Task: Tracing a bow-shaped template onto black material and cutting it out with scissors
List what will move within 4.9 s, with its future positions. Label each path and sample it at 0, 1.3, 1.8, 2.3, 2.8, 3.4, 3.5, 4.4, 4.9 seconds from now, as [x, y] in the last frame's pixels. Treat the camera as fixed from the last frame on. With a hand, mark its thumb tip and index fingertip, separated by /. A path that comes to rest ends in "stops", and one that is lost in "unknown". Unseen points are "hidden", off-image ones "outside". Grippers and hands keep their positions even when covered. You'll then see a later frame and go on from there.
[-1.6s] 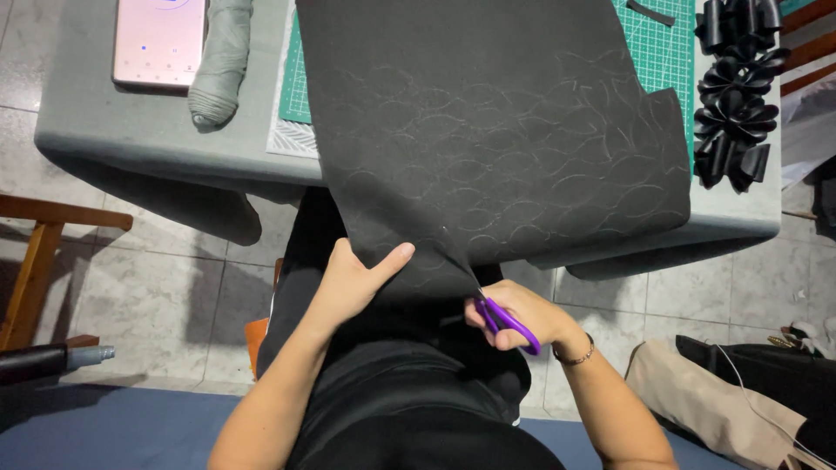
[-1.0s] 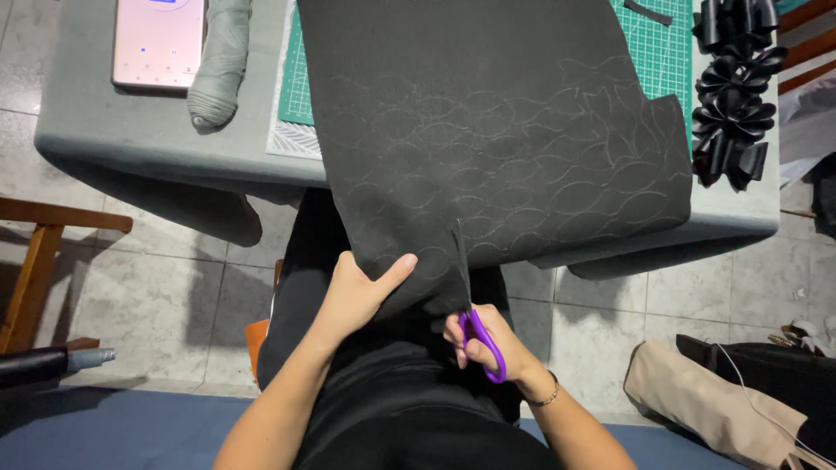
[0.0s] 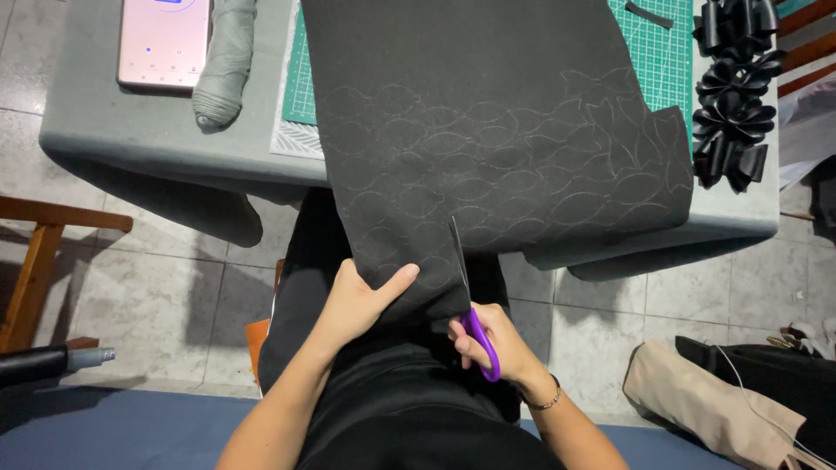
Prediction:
purple-handled scissors: [470, 305] [476, 296] [495, 285] [497, 281] [481, 283] [457, 302] [452, 308] [447, 316] [456, 307]
left hand: [419, 267]/[409, 269] [416, 286]/[405, 272] [414, 288]/[403, 273] [415, 291]/[398, 280] [411, 258]/[391, 244] [408, 261]/[400, 251] [411, 262]/[402, 252] [412, 277]/[405, 253] [417, 284]/[405, 259]
right hand: [449, 342]/[463, 342] [467, 339]/[479, 335] [494, 329]/[517, 310] [497, 327]/[520, 307] [487, 327]/[500, 311] [445, 343]/[455, 340] [436, 341]/[442, 341] [421, 337]/[425, 347] [436, 329]/[440, 344]

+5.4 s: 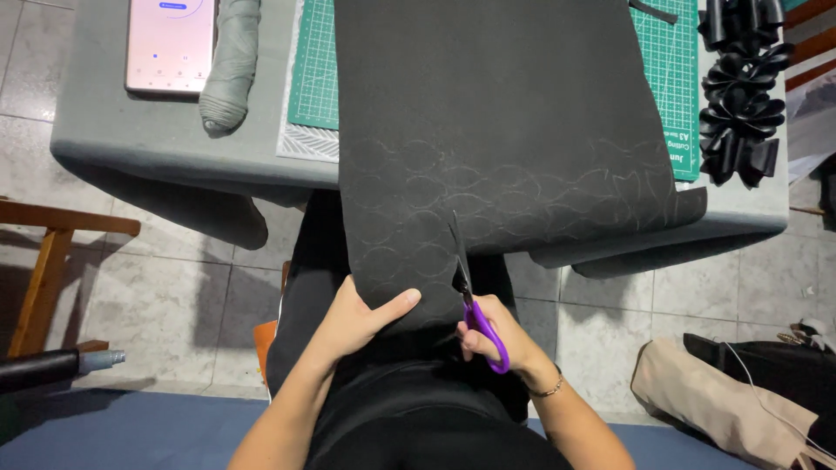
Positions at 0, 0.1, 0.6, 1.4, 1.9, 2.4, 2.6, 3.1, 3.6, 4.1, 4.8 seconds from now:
large black sheet with traced outlines: [503, 157] [502, 157] [511, 154] [511, 158] [512, 163] [513, 163] [514, 165] [515, 166] [515, 169] [519, 172] [533, 177]
left hand: [417, 297]/[405, 262] [417, 299]/[403, 264] [415, 249]/[403, 233] [419, 252]/[410, 254] [422, 258]/[410, 264] [425, 258]/[411, 268] [426, 263]/[412, 273] [419, 269]/[416, 256] [425, 268]/[411, 272] [426, 275]/[414, 275] [439, 239]/[428, 224]
right hand: [454, 340]/[465, 339] [457, 342]/[470, 339] [477, 342]/[482, 335] [468, 335]/[469, 332] [475, 347]/[462, 340] [467, 345]/[467, 334] [452, 343]/[449, 338] [445, 342]/[451, 344] [462, 349]/[481, 342] [484, 333]/[490, 321] [487, 339]/[478, 325]

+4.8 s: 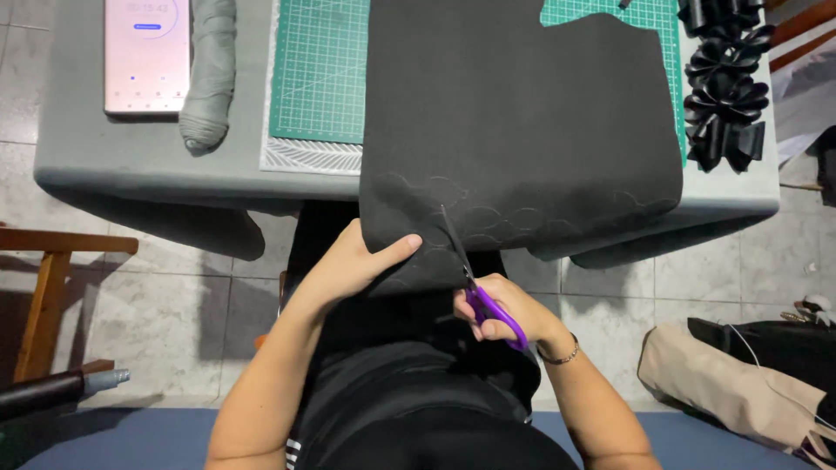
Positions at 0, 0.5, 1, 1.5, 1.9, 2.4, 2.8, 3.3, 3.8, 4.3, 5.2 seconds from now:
purple-handled scissors: [472, 285] [464, 299] [472, 305] [479, 307] [479, 309] [480, 308] [483, 292] [499, 287] [514, 281] [510, 283] [465, 297]
large black sheet with traced outlines: [519, 170] [522, 172] [527, 161] [528, 160] [527, 161] [529, 162] [525, 157] [523, 164] [525, 166] [527, 168] [536, 169]
left hand: [428, 238]/[417, 223] [424, 245]/[418, 230] [443, 262]/[444, 261] [456, 272]/[456, 273] [457, 274]/[454, 279] [442, 260]/[436, 251] [431, 260]/[425, 249] [426, 260]/[422, 246] [423, 261]/[421, 248] [417, 250]/[416, 251] [429, 254]/[431, 264]
right hand: [481, 335]/[473, 321] [450, 337]/[447, 333] [458, 341]/[442, 341] [469, 333]/[443, 338] [471, 333]/[444, 339] [467, 344]/[456, 344] [478, 336]/[466, 330] [498, 335]/[507, 318] [517, 329]/[536, 307] [515, 328]/[528, 311] [457, 330]/[437, 335]

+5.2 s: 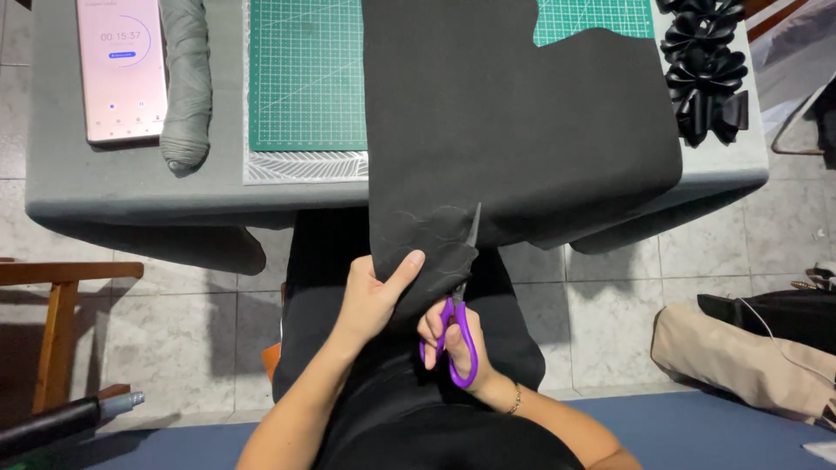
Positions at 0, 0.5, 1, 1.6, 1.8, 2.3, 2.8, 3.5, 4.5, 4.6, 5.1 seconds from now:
purple-handled scissors: [458, 295] [464, 287] [462, 285] [463, 296] [465, 295] [468, 283] [464, 295] [450, 284] [458, 273] [456, 271] [431, 268]
large black sheet with traced outlines: [517, 162] [514, 163] [518, 163] [522, 164] [522, 165] [505, 169] [488, 180] [476, 187] stops
left hand: [419, 255]/[423, 265] [421, 250]/[422, 264] [430, 268]/[428, 282] [421, 268]/[422, 280] [419, 268]/[418, 279] [411, 266]/[409, 276] [385, 269]/[382, 282] [376, 277]/[374, 278] [366, 271]/[365, 283] stops
right hand: [452, 329]/[435, 335] [485, 341]/[437, 333] [470, 335]/[431, 325] [462, 329]/[433, 332] [461, 330]/[434, 334] [478, 321]/[454, 327] [468, 336]/[471, 333] [464, 328]/[472, 320] [467, 315]/[492, 291] [465, 312]/[490, 289] [445, 311]/[471, 289]

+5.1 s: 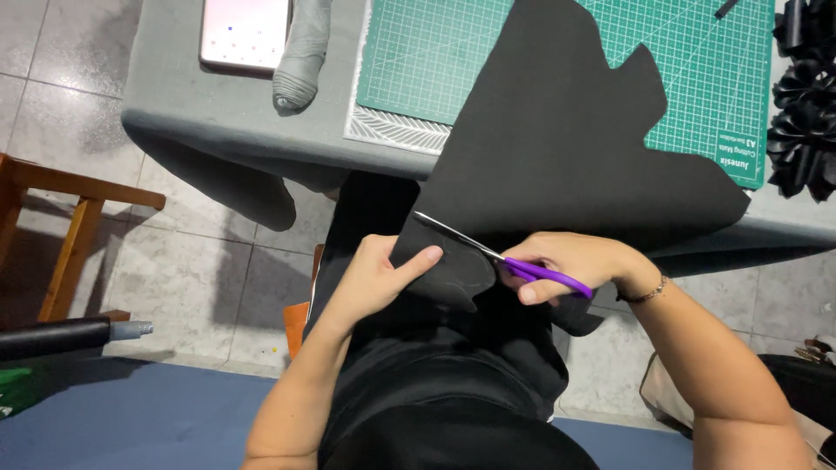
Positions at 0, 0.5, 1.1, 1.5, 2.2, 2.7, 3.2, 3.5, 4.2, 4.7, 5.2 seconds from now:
purple-handled scissors: [502, 258] [486, 249] [480, 229] [488, 206] [791, 149] outside outside outside [617, 134] [635, 111] [680, 169]
large black sheet with traced outlines: [568, 185] [569, 187] [573, 169] [594, 136] [682, 113] outside outside outside stops
small black piece with traced outlines: hidden hidden hidden [457, 264] [547, 225] [409, 210] [460, 167] [492, 140] [544, 111] [516, 139] [491, 162]
left hand: [437, 251]/[430, 263] [433, 258]/[431, 264] [435, 243]/[428, 251] [484, 248]/[489, 236] [531, 192]/[546, 206] [410, 195]/[417, 213] [452, 163]/[453, 184] [481, 107]/[478, 133] [544, 104]/[536, 104] [619, 306]/[604, 315] [575, 279]/[558, 205]
right hand: [512, 304]/[535, 287] [500, 297]/[528, 280] [491, 283]/[526, 254] [511, 266]/[526, 246] [706, 175]/[751, 146] unknown

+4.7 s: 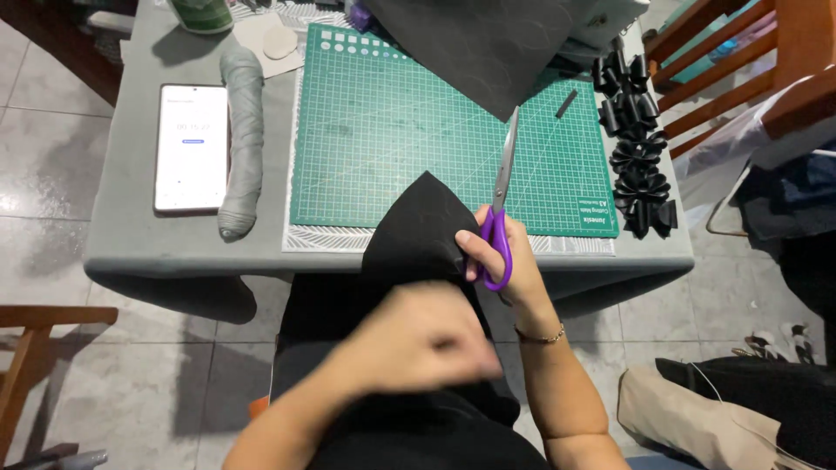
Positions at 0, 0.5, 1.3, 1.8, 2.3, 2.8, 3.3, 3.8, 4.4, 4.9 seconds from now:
purple-handled scissors: [499, 209] [534, 248] [530, 245] [471, 305] [474, 297] stops
small black piece with traced outlines: [421, 238] [405, 257] [414, 243] [419, 233] [423, 231] [422, 232] [421, 235] [419, 246] stops
left hand: [496, 363]/[490, 372] [487, 338]/[465, 280] [456, 261]/[450, 238] [469, 239]/[460, 301] [466, 244]/[454, 286] [462, 250]/[453, 289] [460, 257]/[456, 290] [474, 275]/[472, 306] [478, 283]/[471, 312] [479, 287]/[470, 318]
right hand: [458, 234]/[476, 231] [490, 265]/[489, 275] [493, 261]/[491, 280] [454, 352]/[450, 332] [451, 351]/[449, 323] [451, 353]/[453, 329] [451, 350]/[455, 330] [462, 353]/[444, 329] [463, 360]/[433, 324] [469, 352]/[435, 327]

